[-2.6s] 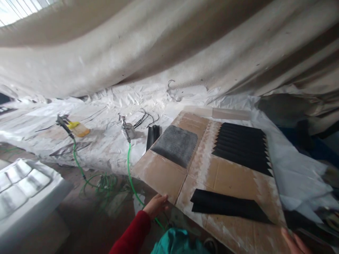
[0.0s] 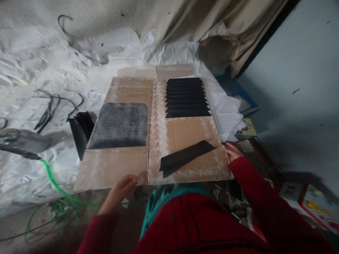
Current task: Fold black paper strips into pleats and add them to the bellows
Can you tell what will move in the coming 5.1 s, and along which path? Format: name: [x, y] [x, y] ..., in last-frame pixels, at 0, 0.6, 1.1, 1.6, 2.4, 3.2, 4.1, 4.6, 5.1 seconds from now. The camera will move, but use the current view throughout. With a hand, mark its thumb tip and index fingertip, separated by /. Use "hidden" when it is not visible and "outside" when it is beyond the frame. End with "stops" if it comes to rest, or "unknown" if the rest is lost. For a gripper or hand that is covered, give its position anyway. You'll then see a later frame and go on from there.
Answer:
flattened cardboard sheet: [154, 131] [158, 128] [158, 128] [156, 134] [165, 127] [161, 117] stops
stack of black paper strips: [185, 157] [185, 156] [187, 155] [185, 156] [193, 139] [188, 139] [191, 138] stops
left hand: [138, 182]/[137, 182] [186, 161]/[186, 156] [187, 159]/[186, 155] [177, 182]/[182, 165] [176, 164]/[179, 149] [191, 144]/[190, 142] [195, 133]/[194, 136] [201, 121]/[199, 125] [188, 118]/[187, 118]
right hand: [226, 147]/[225, 144] [205, 152]/[202, 151] [203, 148]/[203, 151] unknown

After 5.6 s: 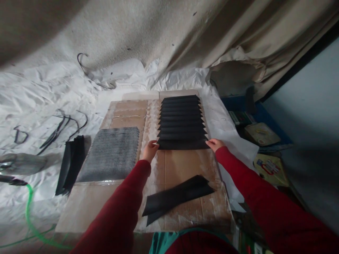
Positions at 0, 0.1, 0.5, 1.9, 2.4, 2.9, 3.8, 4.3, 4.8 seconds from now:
stack of black paper strips: [177, 197] [177, 197] [177, 197] [181, 192] [180, 193] [184, 193] [178, 196] stops
left hand: [159, 145]/[158, 142] [159, 144]/[157, 142] [159, 145]/[158, 143] [180, 203]/[181, 197] [183, 204]/[184, 202] [182, 197]/[183, 191] [160, 153]/[159, 152] [161, 147]/[159, 148] [161, 150]/[160, 152]
right hand: [206, 142]/[207, 144] [205, 141]/[207, 143] [204, 140]/[207, 143] [197, 200]/[194, 195] [196, 195]/[193, 195] [199, 190]/[194, 190] [207, 149]/[207, 151] stops

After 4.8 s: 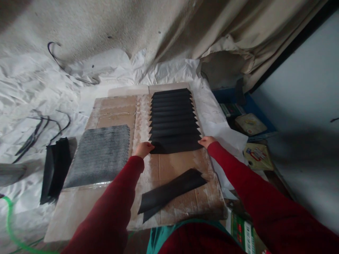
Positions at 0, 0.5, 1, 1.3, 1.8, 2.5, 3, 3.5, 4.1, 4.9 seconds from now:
stack of black paper strips: [171, 192] [171, 192] [176, 187] [175, 188] [173, 191] [172, 192] [172, 192] [172, 192] [172, 192] [174, 188]
left hand: [154, 147]/[152, 149] [153, 149]/[155, 147] [176, 195]/[177, 188] [179, 198]/[179, 192] [178, 202]/[182, 196] [152, 165]/[152, 163] [154, 158]/[151, 156] [155, 158]/[152, 156] [154, 165]/[159, 158] [179, 201]/[181, 194]
right hand: [199, 142]/[200, 143] [201, 144]/[197, 143] [194, 191]/[193, 187] [192, 183]/[192, 184] [202, 166]/[200, 182] [202, 155]/[204, 159] [199, 150]/[201, 153] [200, 149]/[203, 152] [202, 157]/[197, 153] [195, 188]/[193, 185]

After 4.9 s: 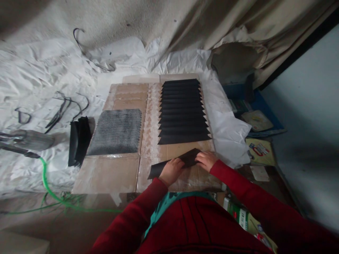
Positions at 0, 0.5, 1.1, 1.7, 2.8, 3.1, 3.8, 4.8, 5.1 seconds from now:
stack of black paper strips: [179, 162] [178, 162] [181, 166] [179, 165] [178, 165] [178, 165] [178, 165] [133, 176] [124, 170]
left hand: [183, 170]/[185, 166] [182, 164]/[183, 166] [185, 160]/[185, 161] [192, 162]/[192, 163] [162, 144]/[161, 141] [162, 144]/[161, 141] [163, 152]/[167, 148] [110, 183]/[113, 182] [101, 176]/[105, 169]
right hand: [197, 163]/[196, 161] [196, 161]/[195, 160] [205, 162]/[195, 161] [200, 160]/[196, 156] [206, 140]/[207, 142] [206, 141]/[208, 142] [197, 152]/[195, 145] [154, 168]/[152, 161] [140, 168]/[137, 160]

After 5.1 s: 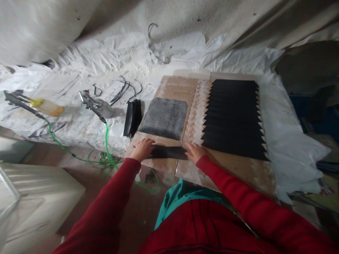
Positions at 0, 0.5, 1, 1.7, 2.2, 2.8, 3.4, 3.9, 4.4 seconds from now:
stack of black paper strips: [165, 152] [158, 152] stops
black paper strip: hidden hidden hidden [212, 160] [224, 170] [238, 154] [235, 155] stops
left hand: [153, 149]/[156, 145] [163, 158]/[164, 155] [171, 152]/[174, 148] [210, 157]/[206, 160] [213, 167]/[212, 168] [214, 143]/[212, 144] [208, 147]/[207, 145] [207, 148]/[207, 145] [209, 154]/[214, 149]
right hand: [186, 153]/[184, 145] [178, 158]/[179, 156] [178, 156]/[176, 157] [235, 161]/[233, 157] [260, 166]/[254, 168] [271, 157]/[270, 161] [265, 159]/[266, 164] [263, 160]/[266, 164] [266, 166]/[262, 159]

